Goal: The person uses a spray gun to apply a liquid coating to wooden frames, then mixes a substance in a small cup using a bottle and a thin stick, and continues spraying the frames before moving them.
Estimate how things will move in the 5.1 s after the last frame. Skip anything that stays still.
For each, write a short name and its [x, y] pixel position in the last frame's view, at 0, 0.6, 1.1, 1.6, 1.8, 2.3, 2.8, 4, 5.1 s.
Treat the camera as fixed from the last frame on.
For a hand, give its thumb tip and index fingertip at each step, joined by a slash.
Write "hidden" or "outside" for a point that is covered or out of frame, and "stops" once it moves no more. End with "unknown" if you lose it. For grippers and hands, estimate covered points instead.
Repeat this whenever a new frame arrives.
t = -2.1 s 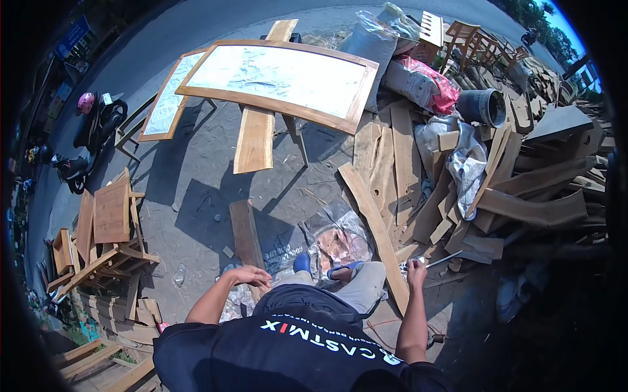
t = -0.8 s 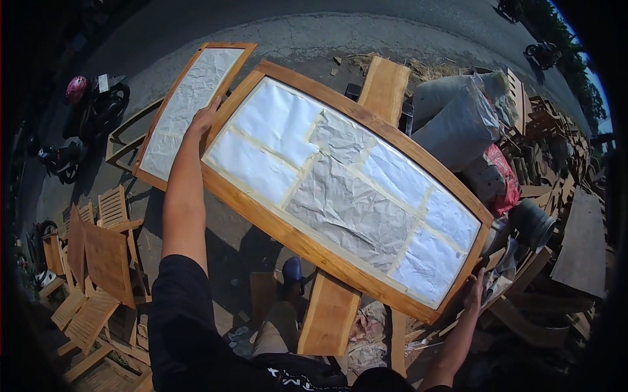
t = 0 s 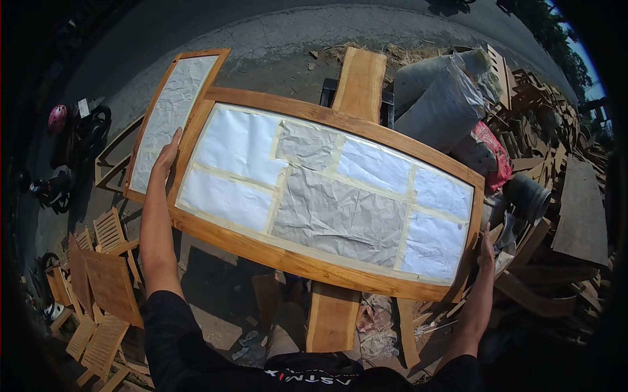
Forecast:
large wooden frame with paper-masked panel: [329, 191] [312, 220] [318, 237] [330, 218] [328, 214] [332, 214] [327, 215] [324, 205] [343, 254]
left hand: [181, 130]/[178, 147] [146, 298]/[163, 302] [224, 381]/[229, 370] [291, 384]/[300, 371] [308, 381]/[317, 369] [325, 375]/[333, 363] [333, 372]/[342, 361] [333, 366]/[337, 362] [320, 353]/[327, 335]
right hand: [490, 222]/[478, 231] [469, 133]/[463, 147] [405, 69]/[411, 86] [342, 42]/[354, 56] [328, 39]/[342, 51] [312, 39]/[329, 41] [305, 41]/[322, 46] [304, 40]/[318, 42] [436, 326]/[436, 327]

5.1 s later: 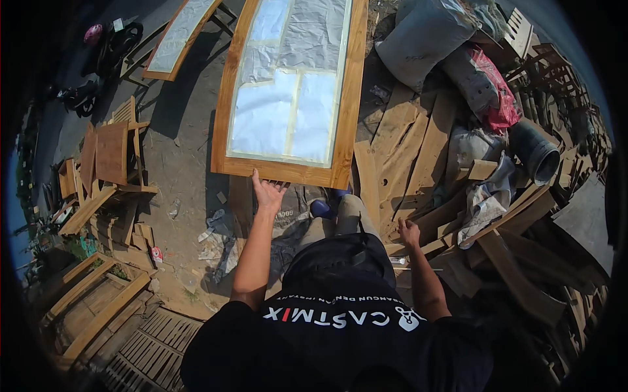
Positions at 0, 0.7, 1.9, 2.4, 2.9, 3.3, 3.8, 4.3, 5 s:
spray gun with black cup and air hose: hidden [376, 328] [376, 328] [377, 329] [375, 324] [346, 261] [338, 238] [290, 213] [246, 201]
left hand: [253, 171]/[271, 170] [266, 164]/[279, 167] [268, 283]/[272, 267] [279, 303]/[281, 289] [265, 302]/[262, 289] [255, 299]/[250, 289] [252, 296]/[247, 283] stops
right hand: [399, 219]/[401, 225] [331, 291]/[327, 292] [364, 329]/[361, 335] [374, 329]/[373, 327] [360, 332]/[358, 327] [322, 282]/[324, 278] [302, 253]/[308, 248] [263, 240]/[271, 240] [232, 232]/[242, 233]

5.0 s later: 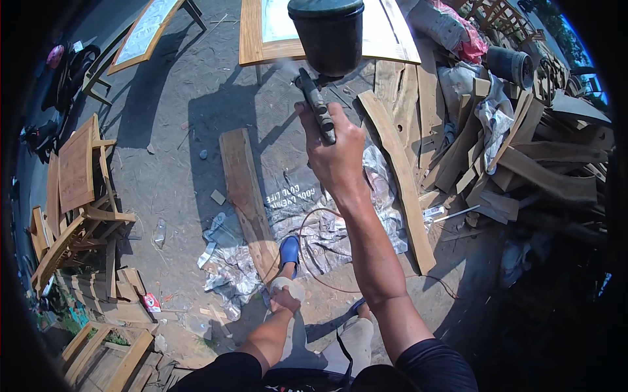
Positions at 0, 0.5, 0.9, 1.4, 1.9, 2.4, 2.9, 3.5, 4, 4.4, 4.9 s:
spray gun with black cup and air hose: [320, 67] [475, 92] [491, 78] [490, 69] [488, 29] [480, 29] outside outside [285, 23] [366, 64] [459, 107]
left hand: [296, 301]/[285, 289] [294, 297]/[282, 284] [269, 279]/[259, 273] [281, 317]/[275, 317] [324, 326]/[314, 328] [331, 303]/[322, 304] [293, 292]/[290, 293] [263, 277]/[262, 279] [246, 263]/[245, 264] [233, 267]/[232, 267] [199, 275]/[200, 274]
right hand: [308, 111]/[322, 119] [448, 106]/[444, 125] [476, 97]/[467, 116] [483, 90]/[479, 106] [475, 42]/[468, 57] [477, 53]/[475, 69] [359, 3]/[368, 27] outside [286, 67]/[304, 77] [344, 107]/[354, 114] [426, 120]/[418, 138]

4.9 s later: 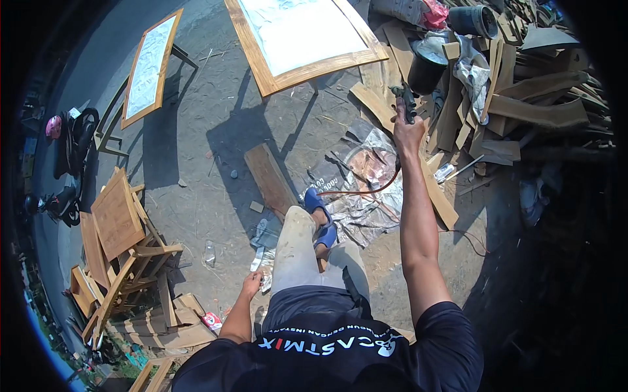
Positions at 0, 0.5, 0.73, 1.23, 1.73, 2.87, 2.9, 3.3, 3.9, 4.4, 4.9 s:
spray gun with black cup and air hose: [416, 85] [403, 78] [360, 92] [243, 87] [223, 52] [219, 4] [219, 3] [219, 16] outside outside outside
left hand: [261, 272]/[261, 273] [248, 263]/[233, 248] [230, 257]/[220, 238] [223, 256]/[215, 237] [218, 253]/[211, 238] [170, 206]/[172, 211] [170, 204]/[172, 209] [167, 178]/[169, 184] [155, 156]/[157, 161] [158, 156]/[160, 161] [160, 149]/[162, 154]
right hand: [396, 102]/[396, 115] [377, 87]/[379, 107] [337, 105]/[338, 123] [227, 108]/[237, 115] [209, 71]/[226, 80] [209, 22]/[219, 24] [209, 21]/[219, 23] [204, 31]/[215, 36] outside outside outside/[228, 7]

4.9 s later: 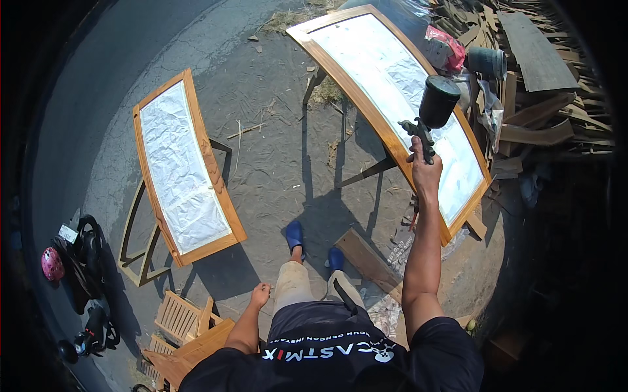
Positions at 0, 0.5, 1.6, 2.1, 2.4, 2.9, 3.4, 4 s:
spray gun with black cup and air hose: [429, 120] [363, 65] [426, 238] [467, 272] [464, 276] [466, 276] [468, 281] [474, 270]
left hand: [269, 283]/[268, 284] [291, 274]/[284, 270] [259, 254]/[253, 253] [305, 249]/[297, 246] [328, 288]/[318, 284] [333, 298]/[326, 294] [325, 306]/[320, 302] [333, 297]/[329, 292]
right hand: [414, 138]/[410, 150] [348, 87]/[352, 102] [402, 256]/[401, 254] [454, 281]/[446, 281] [454, 293]/[445, 293] [456, 295]/[449, 294] [456, 299]/[452, 297] [464, 287]/[459, 285]

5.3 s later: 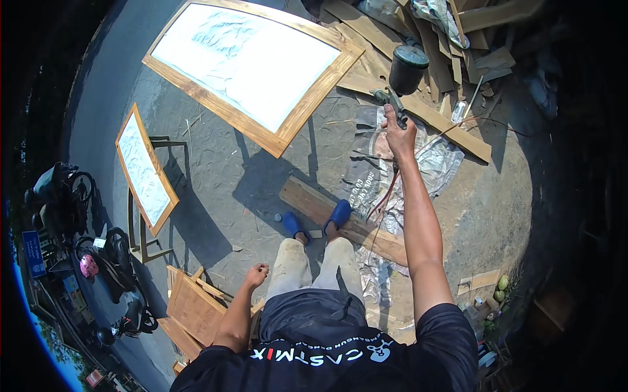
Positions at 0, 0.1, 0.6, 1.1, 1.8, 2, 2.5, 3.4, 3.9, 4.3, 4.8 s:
spray gun with black cup and air hose: [400, 86] [407, 75] [383, 139] [504, 288] [489, 360] [483, 353] [486, 340] [464, 312] [463, 311] [463, 317] [463, 317]
left hand: [267, 268]/[268, 266] [277, 262]/[278, 260] [294, 269]/[296, 267] [301, 286]/[300, 284] [411, 251]/[406, 246] [448, 257]/[446, 250] [466, 263]/[472, 256] [470, 276]/[478, 263] [469, 276]/[477, 263] [448, 277]/[455, 267] [439, 296]/[431, 291]
right hand: [386, 107]/[385, 117] [395, 94]/[395, 104] [379, 161]/[375, 162] [474, 296]/[471, 291] [475, 345]/[473, 342] [465, 339]/[463, 337] [464, 324]/[462, 323] [448, 298]/[446, 299] [447, 297]/[444, 301] [428, 311]/[426, 312] [415, 348]/[413, 350]

